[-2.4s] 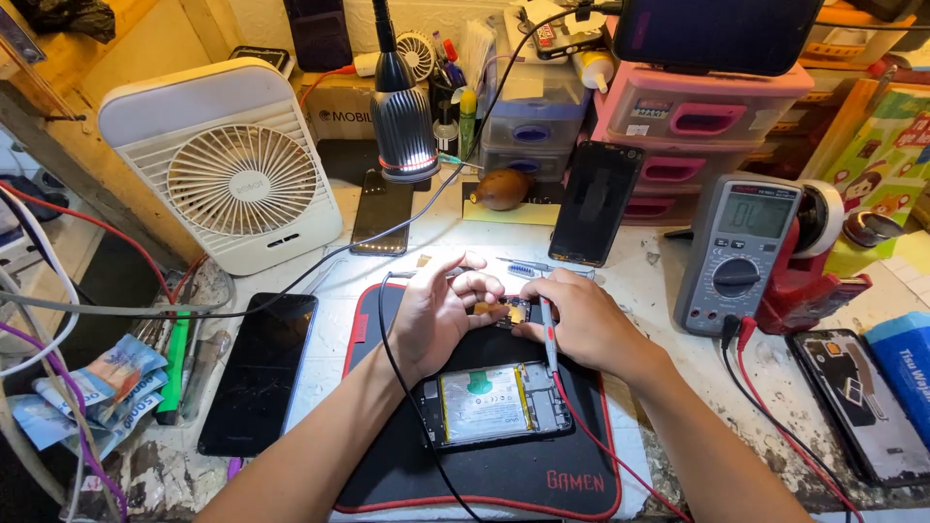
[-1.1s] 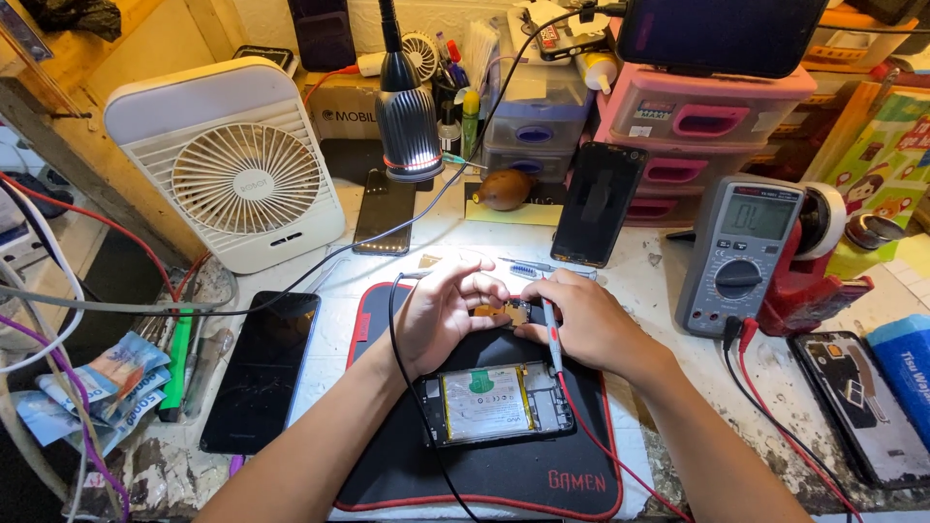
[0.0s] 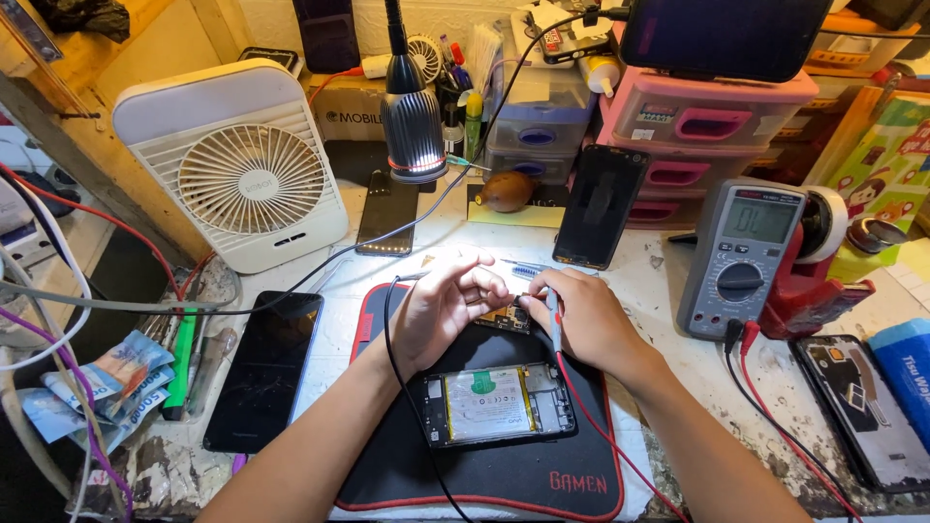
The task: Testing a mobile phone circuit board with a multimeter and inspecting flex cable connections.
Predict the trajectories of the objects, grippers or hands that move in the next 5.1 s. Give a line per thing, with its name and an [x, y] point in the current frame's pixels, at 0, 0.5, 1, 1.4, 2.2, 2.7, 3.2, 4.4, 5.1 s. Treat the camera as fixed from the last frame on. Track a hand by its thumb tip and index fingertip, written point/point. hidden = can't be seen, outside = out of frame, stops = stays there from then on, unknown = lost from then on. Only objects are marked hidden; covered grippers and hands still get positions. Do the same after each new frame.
grey multimeter probe with red lead: [555, 320] [551, 316] [555, 313] [553, 313] [548, 316] [550, 311] [549, 311] [563, 306] [585, 296]
grey multimeter probe with black lead: [418, 276] [418, 276] [451, 286] [489, 328] [496, 334] [493, 331] [489, 326] [483, 320] [478, 323]
left hand: [473, 257]/[494, 260] [473, 257]/[494, 261] [499, 277]/[500, 272] [504, 319]/[516, 309] [505, 320]/[517, 316] [507, 319]/[517, 313] [500, 314]/[514, 307] [502, 328]/[505, 299] [492, 338]/[493, 295]
right hand: [528, 303]/[526, 292] [529, 299]/[532, 292] [532, 295]/[532, 289] [532, 295]/[530, 290] [536, 298]/[529, 294] [533, 294]/[529, 292] [535, 293]/[531, 287] [540, 289]/[536, 283] [550, 262]/[537, 272]

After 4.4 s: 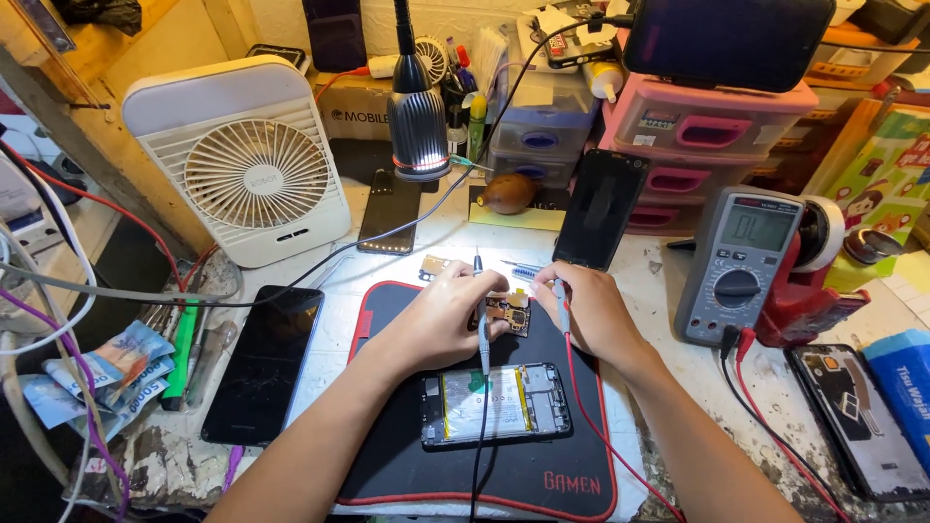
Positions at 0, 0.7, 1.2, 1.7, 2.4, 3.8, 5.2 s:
small phone circuit board: [507, 315] [504, 317] [506, 336] stops
grey multimeter probe with red lead: [562, 308] [584, 297] [593, 301] [572, 307] [587, 312] [586, 320] [586, 322]
grey multimeter probe with black lead: [482, 320] [478, 322] [475, 321] [444, 295] [446, 317] [457, 359] [452, 359]
left hand: [502, 328]/[505, 299] [492, 337]/[493, 295] [487, 317]/[496, 284] [475, 271]/[484, 243] [492, 308]/[484, 304] [497, 346]/[489, 341] [486, 346]/[481, 339]
right hand: [540, 291]/[537, 284] [550, 264]/[537, 274] [551, 277]/[544, 278] [528, 280]/[522, 260] [538, 321]/[533, 322] [535, 330]/[529, 330] [536, 332]/[528, 331]

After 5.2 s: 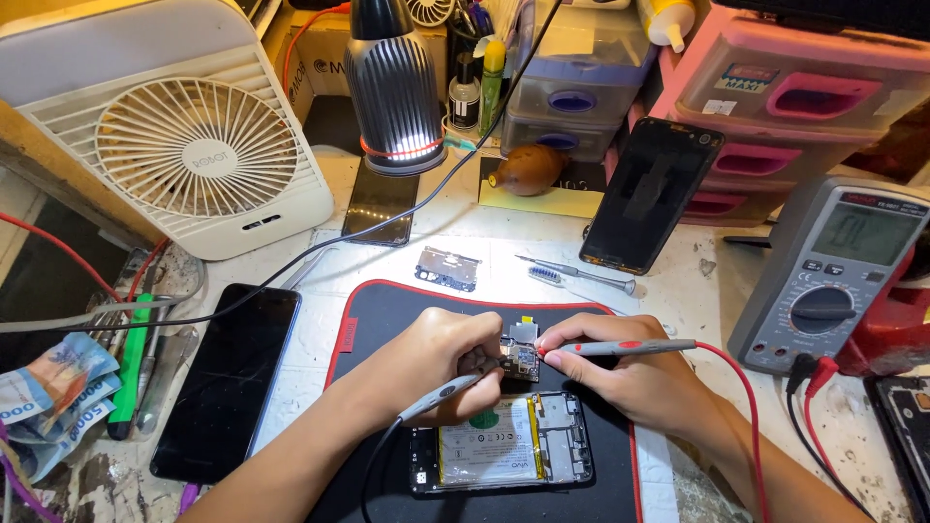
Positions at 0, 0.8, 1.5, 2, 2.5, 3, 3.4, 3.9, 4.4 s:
grey multimeter probe with black lead: [446, 392] [445, 387] [443, 388] [443, 387] [442, 387] [443, 388] [445, 387] [446, 386] [432, 377]

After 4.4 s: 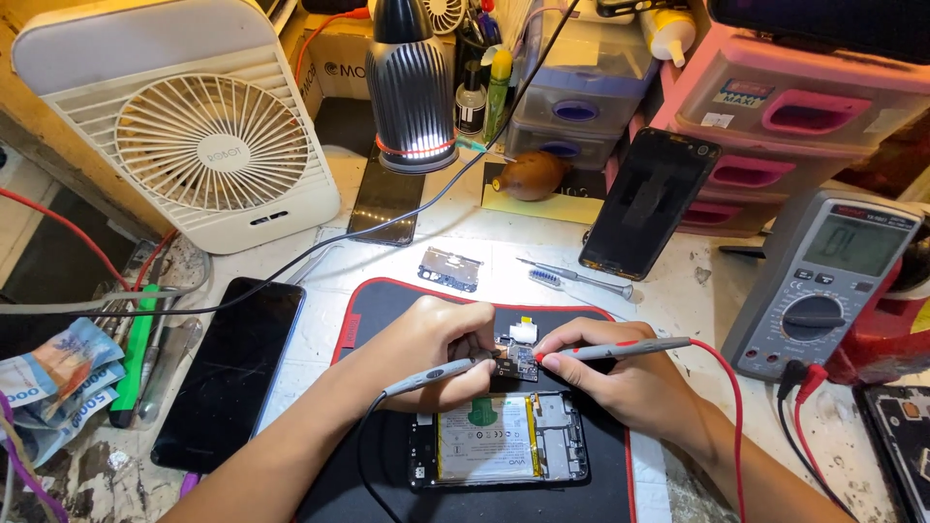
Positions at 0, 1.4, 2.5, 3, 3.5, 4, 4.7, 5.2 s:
grey multimeter probe with red lead: [616, 350] [613, 345] [618, 335] [638, 284] [608, 336] [580, 344] [589, 354] [581, 360]
grey multimeter probe with black lead: [433, 375] [436, 370] [431, 346] [456, 293] [438, 315] [448, 312] [446, 314] [447, 321]
left hand: [482, 368]/[480, 358] [484, 372]/[484, 364] [466, 311]/[466, 304] [492, 271]/[498, 261] [480, 292]/[481, 285] [479, 290]/[479, 290] [477, 289]/[480, 292] [482, 297]/[484, 298]
right hand: [547, 358]/[539, 358] [547, 357]/[538, 355] [552, 332]/[541, 335] [563, 260]/[551, 266] [560, 303]/[547, 298] [536, 322]/[527, 301] [545, 323]/[527, 311] [539, 335]/[528, 312]

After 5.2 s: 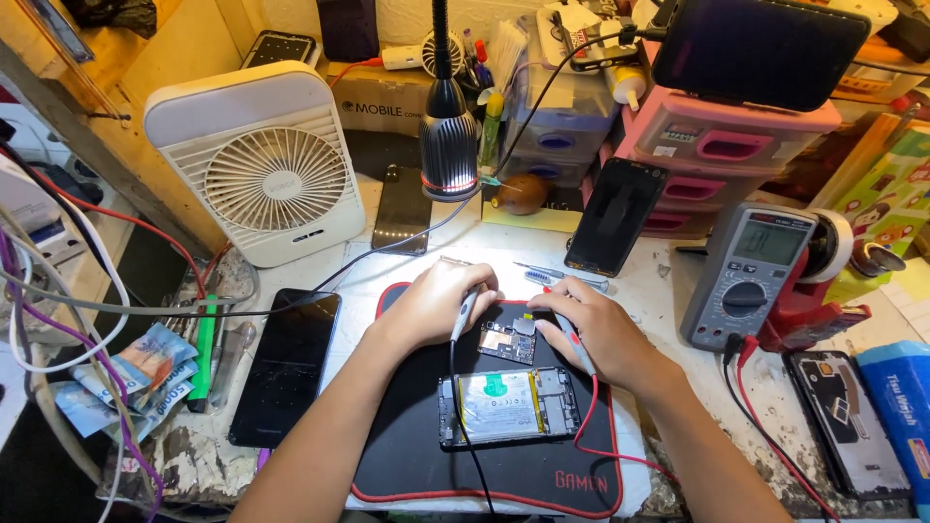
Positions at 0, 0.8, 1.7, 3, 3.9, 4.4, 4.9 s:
small phone circuit board: [507, 341] [507, 341] [507, 341] [549, 314] [541, 322] [526, 317] [527, 318]
grey multimeter probe with red lead: [573, 338] [567, 331] [589, 350] [654, 324] [624, 327] [607, 343] [599, 339]
grey multimeter probe with black lead: [465, 312] [471, 325] [469, 334] [478, 296] [481, 299] [475, 289] [478, 292]
left hand: [493, 292]/[493, 293] [499, 334]/[503, 299] [491, 345]/[499, 305] [522, 309]/[516, 294] [527, 308]/[520, 289] [514, 294]/[506, 279] [513, 300]/[507, 281]
right hand: [539, 320]/[529, 303] [543, 321]/[537, 290] [548, 343]/[544, 336] [584, 293]/[572, 310] [564, 321]/[549, 303] [558, 331]/[552, 288] [556, 326]/[552, 282]

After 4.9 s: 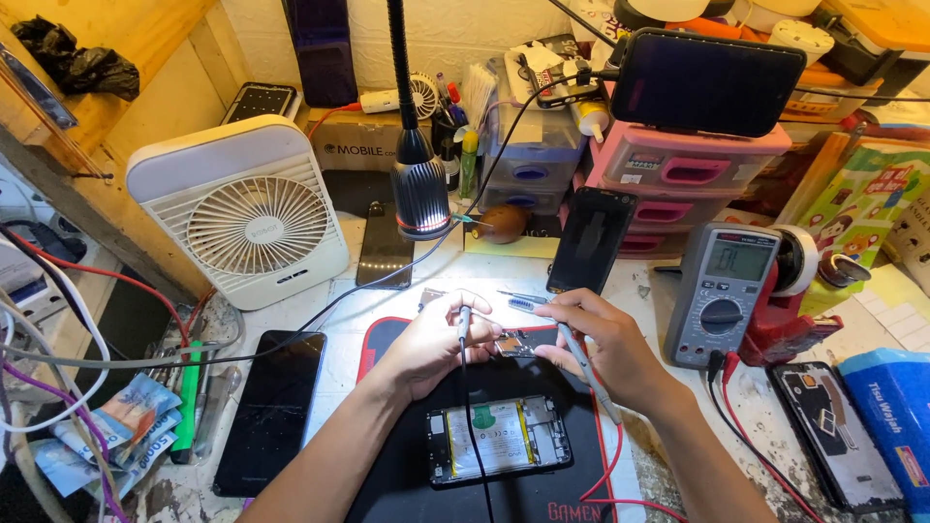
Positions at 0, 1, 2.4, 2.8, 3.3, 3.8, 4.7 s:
small phone circuit board: [514, 346] [526, 372] [510, 335] [511, 337] [524, 346] [538, 379] [527, 375]
grey multimeter probe with red lead: [584, 363] [573, 360] [526, 389] [528, 388] [528, 388] [558, 335] [558, 335]
grey multimeter probe with black lead: [464, 323] [474, 338] [454, 319] [459, 322] [467, 333] [492, 372] [468, 385]
left hand: [498, 329]/[492, 311] [513, 356]/[506, 334] [496, 316]/[486, 295] [500, 320]/[489, 297] [510, 329]/[495, 306] [540, 353]/[521, 339] [518, 343]/[502, 333]
right hand: [543, 352]/[536, 309] [546, 339]/[542, 303] [541, 347]/[530, 358] [541, 349]/[530, 354] [546, 330]/[540, 346] [552, 345]/[557, 369] [562, 391]/[541, 366]

